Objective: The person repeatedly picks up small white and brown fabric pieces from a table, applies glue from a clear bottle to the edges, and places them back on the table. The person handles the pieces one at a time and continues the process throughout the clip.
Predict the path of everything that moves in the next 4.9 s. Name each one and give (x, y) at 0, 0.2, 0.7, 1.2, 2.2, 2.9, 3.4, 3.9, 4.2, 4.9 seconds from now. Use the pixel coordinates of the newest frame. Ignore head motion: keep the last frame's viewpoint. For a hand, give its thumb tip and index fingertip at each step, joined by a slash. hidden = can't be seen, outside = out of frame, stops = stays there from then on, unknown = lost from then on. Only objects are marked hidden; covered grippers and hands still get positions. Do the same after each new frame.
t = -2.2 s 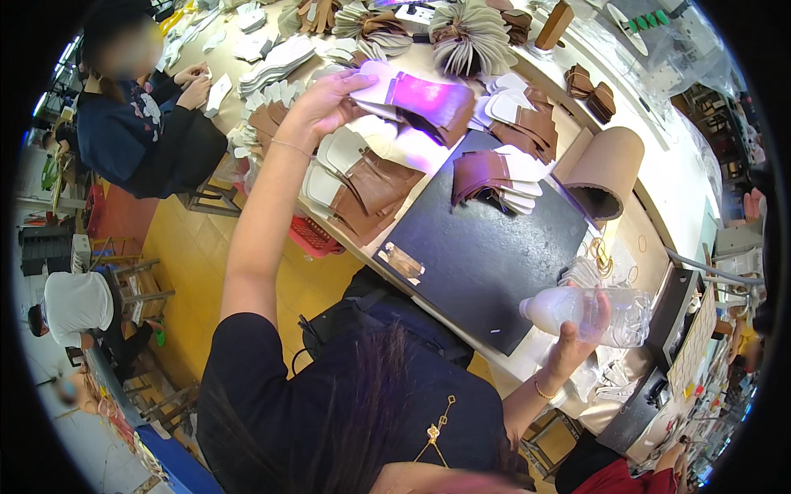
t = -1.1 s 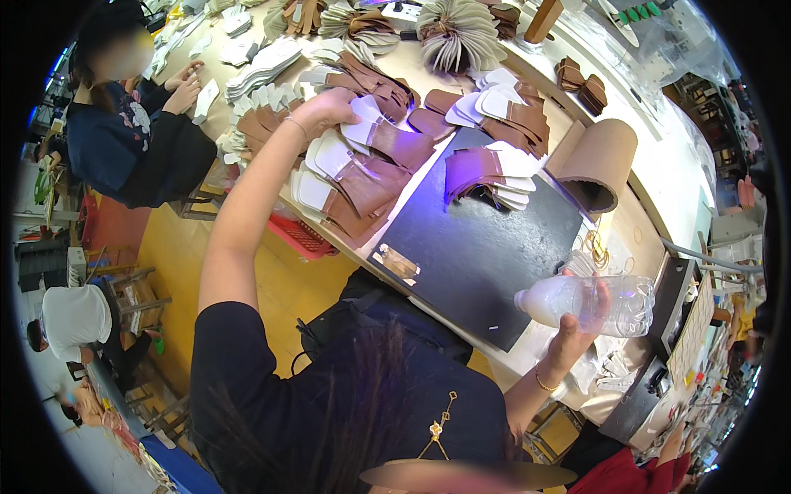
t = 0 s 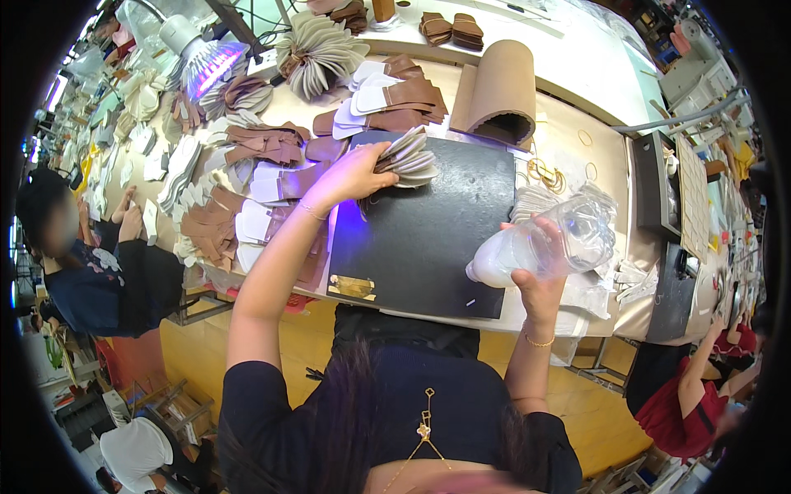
clear plastic glue bottle: (544, 245) (540, 236) (506, 196) (428, 181) (565, 228) (559, 254) (561, 268) (563, 230) (544, 272) (522, 234)
stack of brown and white pieces: (393, 158) (396, 161) (396, 158) (355, 147) (441, 245) stops
left hand: (400, 183)/(390, 150) (402, 182)/(389, 149) (393, 173)/(391, 150) (353, 141)/(358, 135) (453, 283)/(435, 230) (433, 258)/(432, 242) (434, 257)/(433, 241) (435, 258)/(435, 243) (426, 260)/(430, 256) (435, 269)/(433, 263)
right hand: (510, 277)/(537, 215) (501, 273)/(527, 210) (520, 208)/(481, 172) (447, 163)/(405, 163) (581, 248)/(571, 198) (510, 252)/(550, 219) (502, 262)/(549, 232) (513, 227)/(557, 205) (486, 277)/(544, 230) (484, 236)/(523, 207)

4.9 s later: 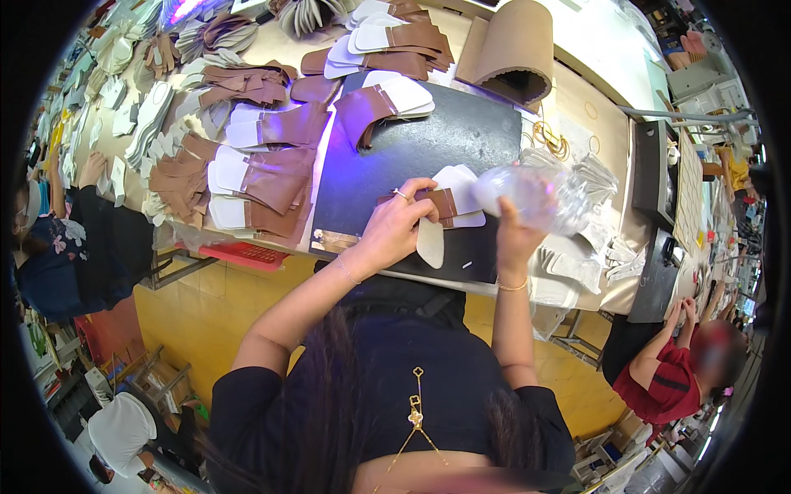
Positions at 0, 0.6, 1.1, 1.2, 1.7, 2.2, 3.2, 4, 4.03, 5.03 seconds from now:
clear plastic glue bottle: (529, 198) (569, 186) (590, 224) (587, 226) (539, 210) (558, 182) (538, 153) (503, 266) (516, 264) (573, 225)
left hand: (430, 227)/(429, 220) (425, 231)/(432, 223) (422, 223)/(434, 205) (422, 223)/(433, 211) (419, 229)/(420, 218) (426, 231)/(425, 219) stops
right hand: (488, 196)/(532, 170) (534, 179)/(573, 167) (568, 228)/(604, 192) (559, 228)/(599, 193) (490, 210)/(530, 179) (501, 180)/(536, 160) (489, 161)/(508, 146) (461, 260)/(514, 219) (473, 253)/(530, 217) (538, 220)/(583, 195)

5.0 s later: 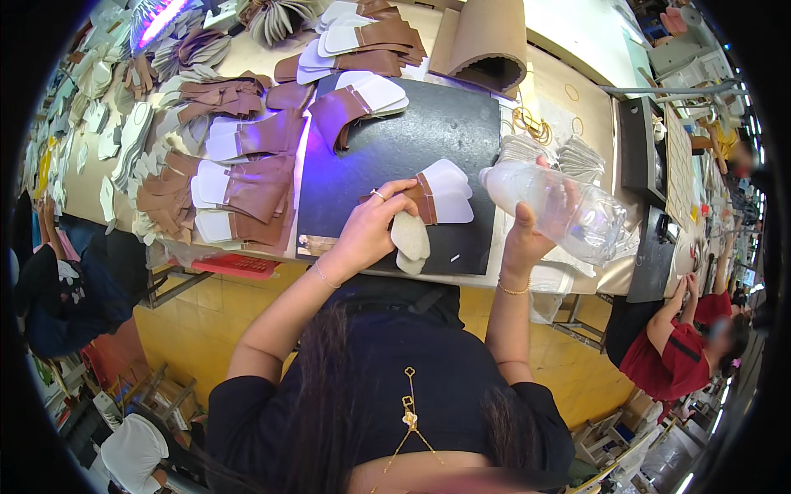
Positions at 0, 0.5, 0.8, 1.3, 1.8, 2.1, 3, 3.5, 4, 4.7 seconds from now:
clear plastic glue bottle: (559, 209) (552, 221) (498, 223) (492, 168) (520, 154) (537, 186) (456, 150) (566, 177) (516, 161) (476, 161)
left hand: (407, 226)/(412, 212) (405, 221)/(416, 198) (408, 230)/(416, 213) (412, 225)/(417, 209) (405, 220)/(413, 189) (406, 227)/(416, 213) (407, 220)/(415, 201) (409, 226)/(412, 200) (408, 232)/(413, 212) (414, 223)/(415, 203)
right hand: (521, 207)/(567, 177) (508, 215)/(557, 190) (445, 225)/(496, 181) (456, 178)/(489, 151) (478, 162)/(511, 144) (487, 191)/(532, 156) (430, 165)/(461, 140) (524, 174)/(571, 151) (465, 178)/(495, 149) (434, 177)/(462, 148)

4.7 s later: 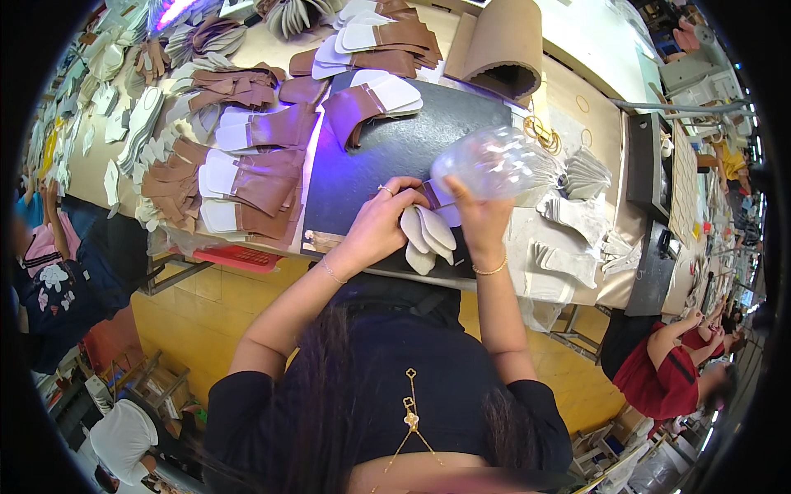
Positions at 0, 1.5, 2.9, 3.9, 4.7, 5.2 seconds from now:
clear plastic glue bottle: (487, 167) (485, 245) (551, 227) (478, 213) (563, 228) (565, 230)
stack of brown and white pieces: (426, 212) (408, 229) (422, 226) (410, 237) (412, 208) (402, 223)
left hand: (421, 225)/(423, 205) (406, 237)/(404, 221) (413, 234)/(432, 205) (413, 239)/(423, 219) (393, 218)/(404, 180) (390, 246)/(383, 221)
right hand: (444, 180)/(473, 153) (444, 241)/(483, 204) (513, 230)/(559, 200) (445, 219)/(480, 191) (522, 226)/(560, 206) (534, 229)/(566, 211)

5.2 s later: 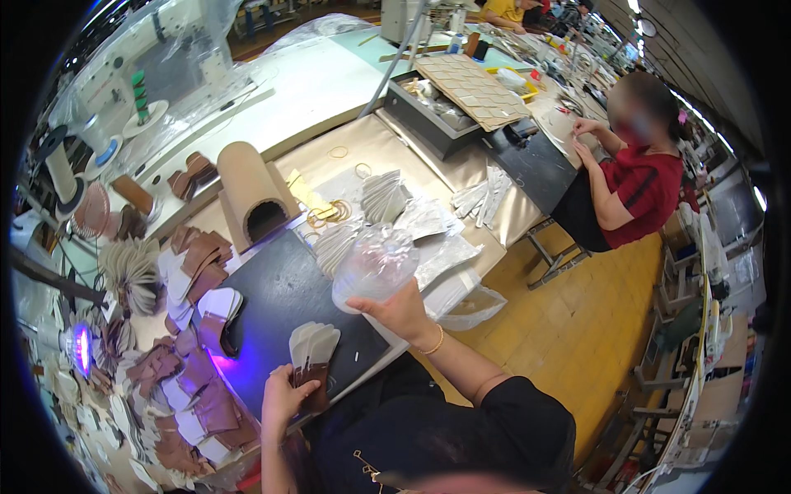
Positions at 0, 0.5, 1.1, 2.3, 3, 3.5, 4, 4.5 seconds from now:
clear plastic glue bottle: (374, 272) (364, 251) (363, 259) (359, 268) (372, 260) (346, 291) (330, 271) (308, 256)
stack of brown and white pieces: (311, 364) (240, 390) (191, 403) stops
stack of brown and white pieces: (219, 317) (219, 317) (219, 317) (289, 316) (249, 319) (284, 346) (287, 339) (288, 337)
left hand: (319, 384)/(303, 374) (254, 401)/(238, 385) (247, 387)/(255, 370) (292, 330)/(272, 328) (244, 328)/(249, 319) (279, 358)/(251, 349) (290, 349)/(277, 339) (293, 349)/(278, 339)
right hand: (348, 301)/(365, 258) (352, 275)/(360, 222) (351, 285)/(355, 229) (339, 300)/(348, 239) (353, 288)/(363, 224) (325, 331)/(333, 255) (305, 304)/(309, 248) (283, 298)/(285, 245)

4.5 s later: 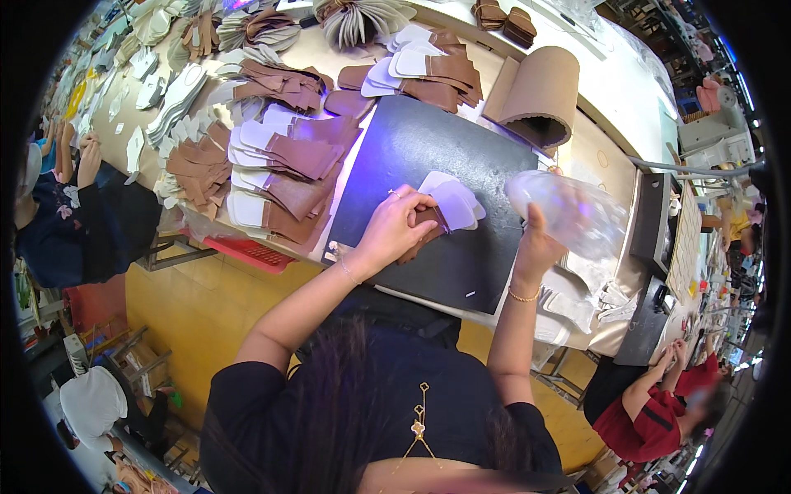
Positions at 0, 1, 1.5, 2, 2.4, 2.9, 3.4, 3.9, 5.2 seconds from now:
clear plastic glue bottle: (566, 211) (568, 242) (509, 278) (524, 259) (557, 229) (581, 198) (563, 168) (535, 136) (485, 220)
left hand: (430, 224)/(430, 204) (428, 222)/(433, 200) (422, 225)/(428, 221) (432, 230)/(426, 218) (432, 227)/(427, 215) stops
right hand: (512, 204)/(554, 177) (530, 238)/(584, 214) (467, 280)/(516, 231) (480, 264)/(521, 215) (499, 225)/(546, 185) (534, 193)/(578, 163) (521, 174)/(550, 148) (501, 148)/(529, 127) (454, 226)/(497, 178)

